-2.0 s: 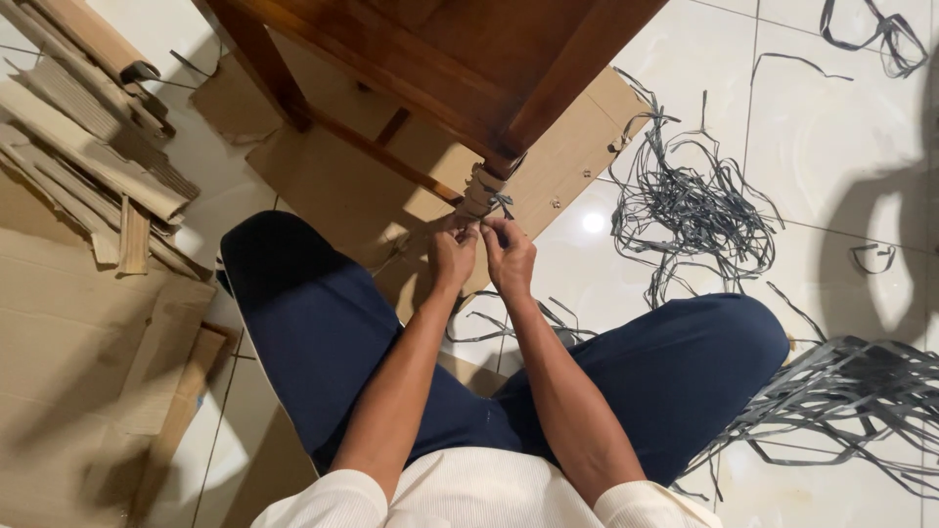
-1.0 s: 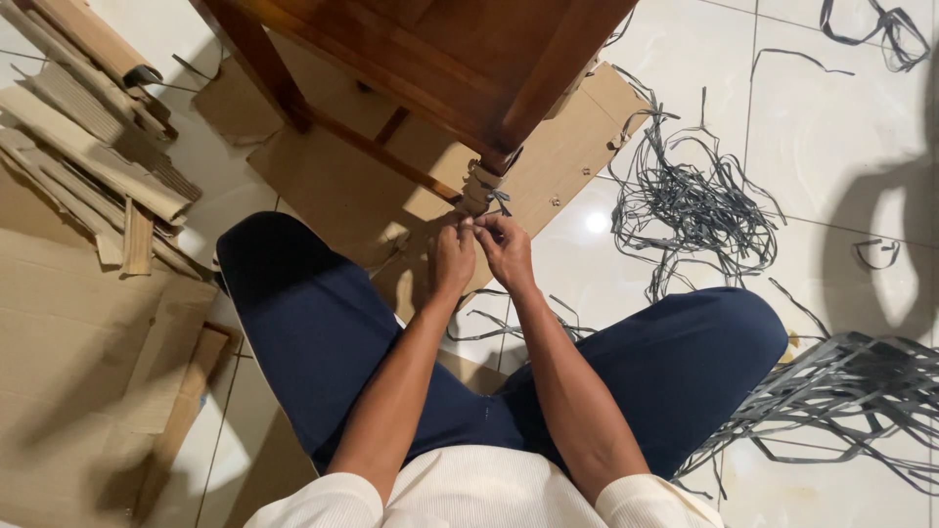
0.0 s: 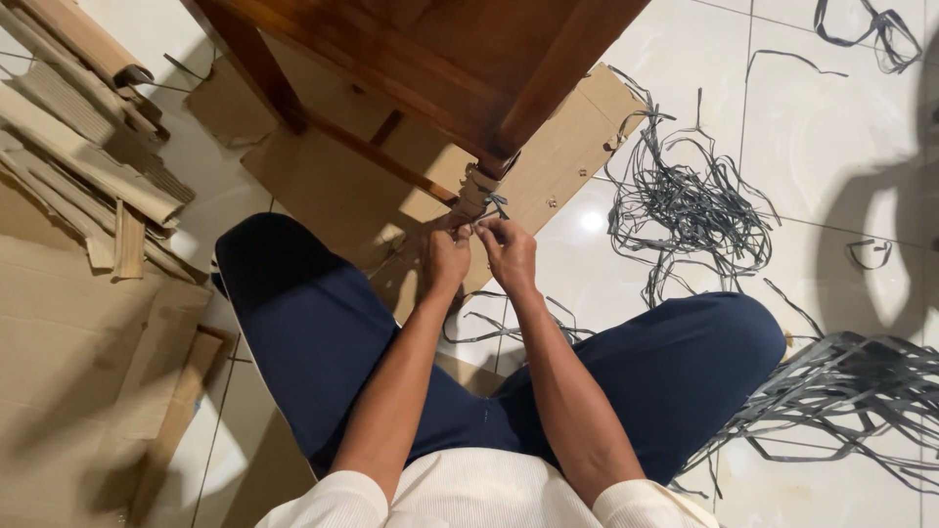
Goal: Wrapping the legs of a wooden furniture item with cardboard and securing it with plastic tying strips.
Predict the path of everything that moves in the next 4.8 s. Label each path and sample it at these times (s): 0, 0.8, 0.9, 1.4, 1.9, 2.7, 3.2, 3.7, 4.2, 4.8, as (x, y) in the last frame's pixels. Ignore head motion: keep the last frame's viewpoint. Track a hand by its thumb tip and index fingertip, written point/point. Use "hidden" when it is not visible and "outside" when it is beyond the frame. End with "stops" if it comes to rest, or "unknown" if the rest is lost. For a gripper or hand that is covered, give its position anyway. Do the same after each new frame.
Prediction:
dark plastic tying strip: (475, 223) (488, 217) (485, 218) (493, 213) (493, 213) (493, 213) (493, 213) (493, 213) (493, 213) hidden
dark plastic tying strip: hidden hidden hidden hidden hidden (624, 261) (534, 250) (528, 255) (507, 255) (491, 221)
left hand: (467, 228)/(465, 224) (470, 227)/(474, 226) (470, 230)/(475, 231) (513, 248)/(519, 254) (553, 292)/(548, 289) (544, 291)/(539, 287) (535, 257)/(531, 261) (532, 258)/(530, 263) (492, 247)/(493, 254) (453, 238)/(453, 241)
right hand: (479, 228)/(482, 226) (500, 218)/(496, 223) (500, 217)/(496, 225) (568, 223)/(560, 226) (596, 251)/(604, 252) (598, 268)/(603, 247) (553, 264)/(548, 255) (544, 263)/(547, 264) (524, 260)/(530, 269) (529, 232)/(529, 237)

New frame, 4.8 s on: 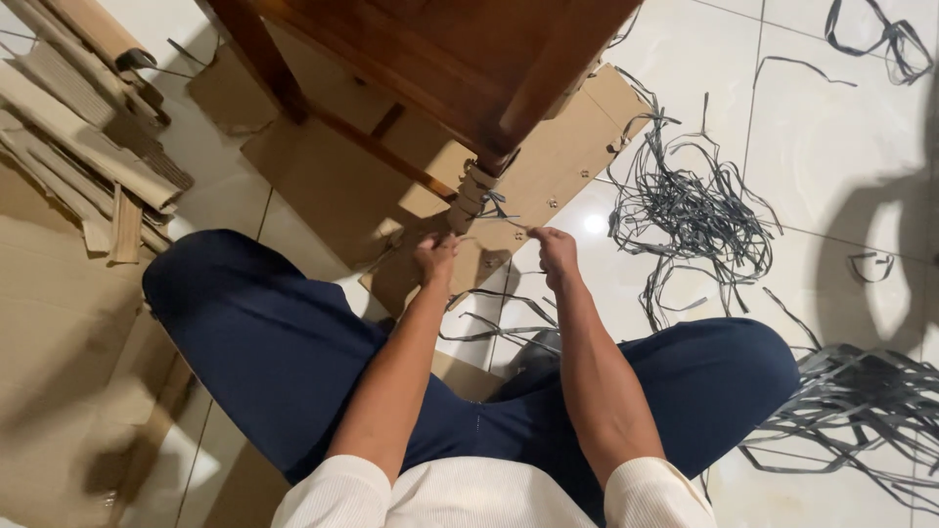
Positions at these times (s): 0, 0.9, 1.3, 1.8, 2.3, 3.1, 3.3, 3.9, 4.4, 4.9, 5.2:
dark plastic tying strip: (491, 220) (467, 226) (461, 221) (459, 219) (478, 217) (479, 213) (479, 212) (473, 217) (469, 223) stops
left hand: (452, 235)/(453, 238) (451, 219)/(452, 208) (448, 223)/(442, 195) (443, 223)/(443, 215) (460, 215)/(457, 214) (461, 219)/(456, 220) (462, 220)/(454, 221) (470, 228)/(469, 227) (469, 233)/(469, 235) (479, 239)/(472, 244) (459, 237)/(455, 224)
right hand: (529, 232)/(528, 237) (491, 196)/(489, 194) (488, 207)/(489, 200) (498, 203)/(498, 192) (504, 209)/(502, 216) (507, 217)/(501, 223) (511, 211)/(506, 219) (490, 215)/(487, 223) (474, 220)/(478, 224) stops

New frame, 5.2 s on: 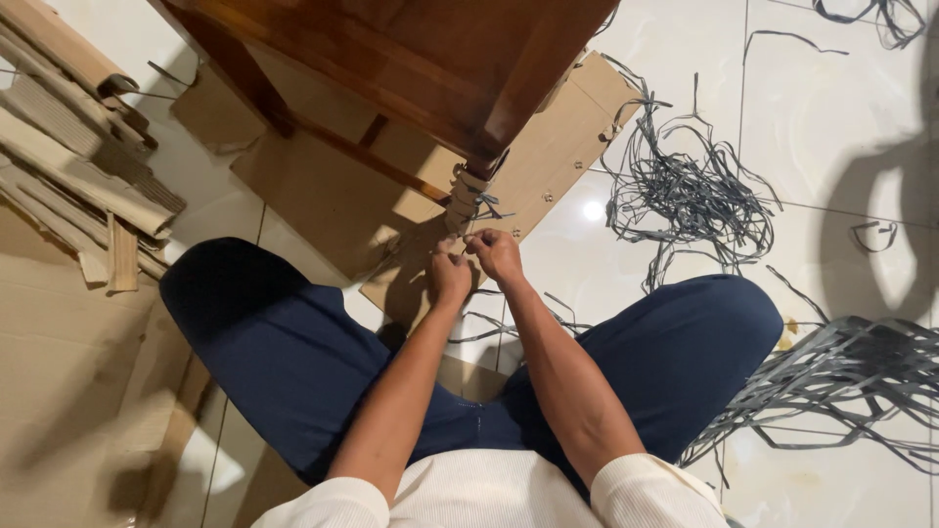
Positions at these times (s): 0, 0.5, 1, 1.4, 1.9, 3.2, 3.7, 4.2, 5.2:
left hand: (457, 253)/(451, 239) (464, 245)/(464, 241) (456, 247)/(461, 242) (458, 252)/(462, 250) (451, 238)/(447, 230) (459, 245)/(464, 237) (452, 244)/(446, 245) (442, 245)/(430, 232) (436, 252)/(429, 248)
right hand: (469, 238)/(469, 241) (470, 240)/(470, 242) (470, 243)/(471, 239) (472, 240)/(465, 234) (466, 239)/(464, 238) (468, 240)/(469, 236) (472, 235)/(470, 231) (476, 229)/(483, 223) (474, 226)/(477, 221)

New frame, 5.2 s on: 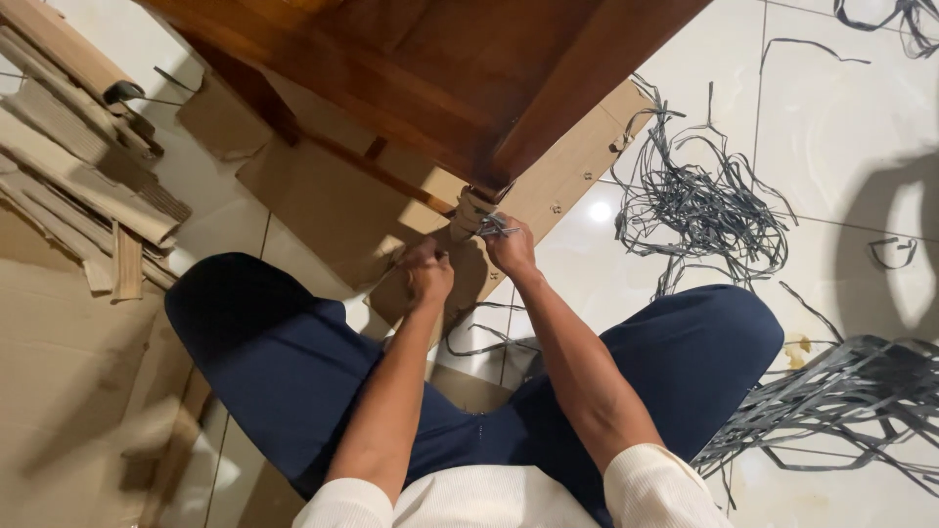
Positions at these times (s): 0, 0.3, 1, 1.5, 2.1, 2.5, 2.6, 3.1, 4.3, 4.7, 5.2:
left hand: (446, 256)/(440, 252) (449, 255)/(454, 252) (464, 258)/(466, 253) (459, 243)/(459, 241) (462, 239)/(457, 238) (462, 238)/(454, 241) (462, 237)/(452, 236) (461, 237)/(455, 238) (458, 241)/(450, 237) (453, 239)/(452, 240) (465, 243)/(466, 244)
right hand: (485, 231)/(489, 226) (484, 235)/(488, 231) (475, 246)/(474, 241) (468, 243)/(469, 239) (469, 245)/(471, 243) (472, 239)/(468, 250) (475, 241)/(472, 242) (474, 243)/(472, 240) (476, 247)/(478, 248) (476, 251)/(478, 257) (477, 254)/(480, 259)

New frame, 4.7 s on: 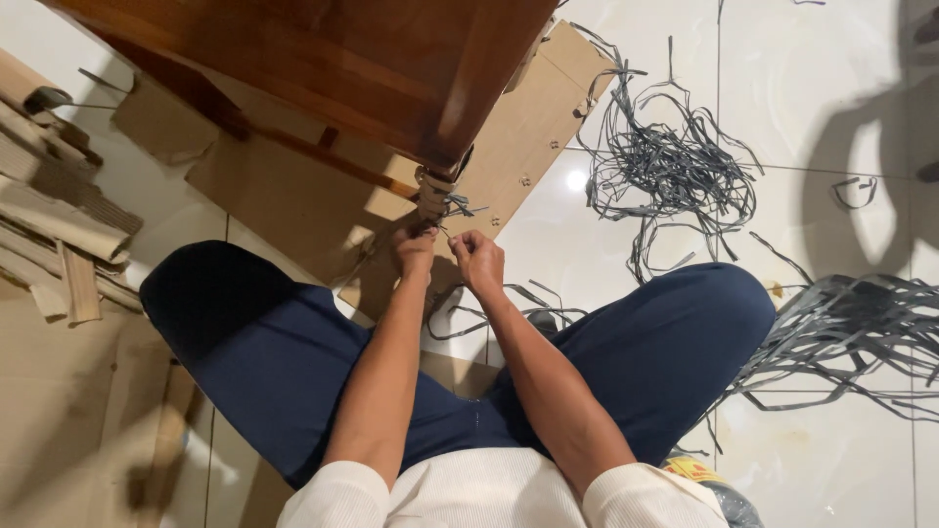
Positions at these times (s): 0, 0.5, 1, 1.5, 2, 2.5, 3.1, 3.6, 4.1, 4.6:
dark plastic tying strip: (443, 232) (446, 238) (452, 240) (467, 231) stops
dark plastic tying strip: hidden hidden hidden hidden hidden hidden hidden (665, 189) (612, 186) (527, 223)
left hand: (431, 227)/(430, 228) (443, 230)/(444, 231) (444, 225)/(447, 227) (495, 250)/(491, 253) (540, 274)/(532, 261) (542, 284)/(536, 270) (540, 282)/(536, 269) (542, 281)/(540, 268) (540, 257)/(539, 248) (525, 222)/(525, 229)
right hand: (453, 238)/(456, 244) (454, 241)/(457, 246) (460, 243)/(466, 246) (504, 258)/(506, 257) (598, 251)/(604, 248) (620, 222)/(625, 217) (636, 192)/(631, 201) (648, 198)/(652, 192) (604, 202)/(608, 197) (541, 232)/(542, 229)

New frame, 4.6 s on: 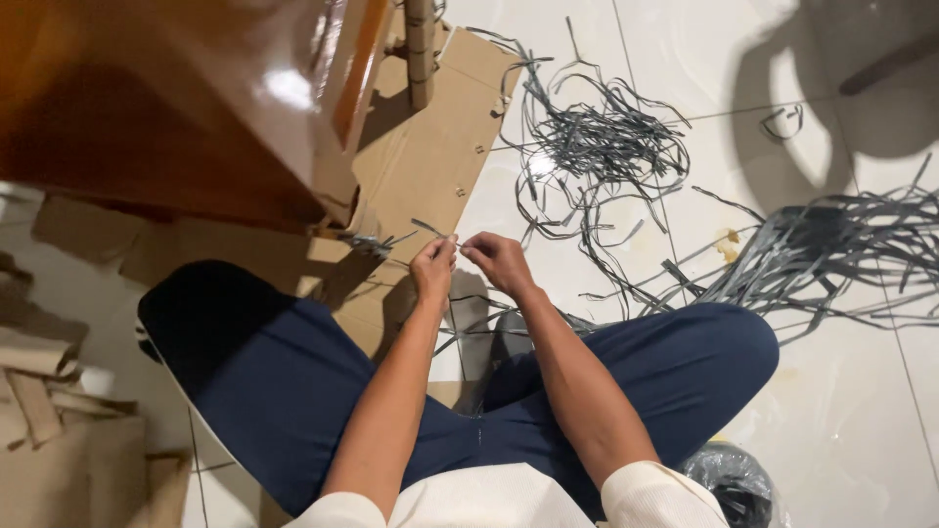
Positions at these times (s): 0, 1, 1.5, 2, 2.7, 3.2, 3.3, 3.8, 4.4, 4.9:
dark plastic tying strip: (452, 242) (416, 253) (400, 208) (391, 237) (384, 241) (386, 251) (387, 250) (389, 256) (395, 256) (398, 261)
left hand: (453, 239)/(456, 246) (395, 254)/(398, 257) (361, 258)/(359, 256) (363, 246)/(361, 242) (364, 231)/(361, 220) (367, 247)/(360, 218) (367, 245)/(366, 222) (362, 260)/(359, 264) (382, 259)/(380, 269) (381, 265)/(369, 271)
right hand: (464, 250)/(466, 246) (439, 249)/(451, 253) (436, 211)/(445, 224) (416, 212)/(415, 215) (399, 225)/(396, 220) (387, 234)/(375, 227) (388, 235)/(375, 229) (414, 236)/(415, 235) (409, 252)/(417, 256) (416, 254)/(416, 249)

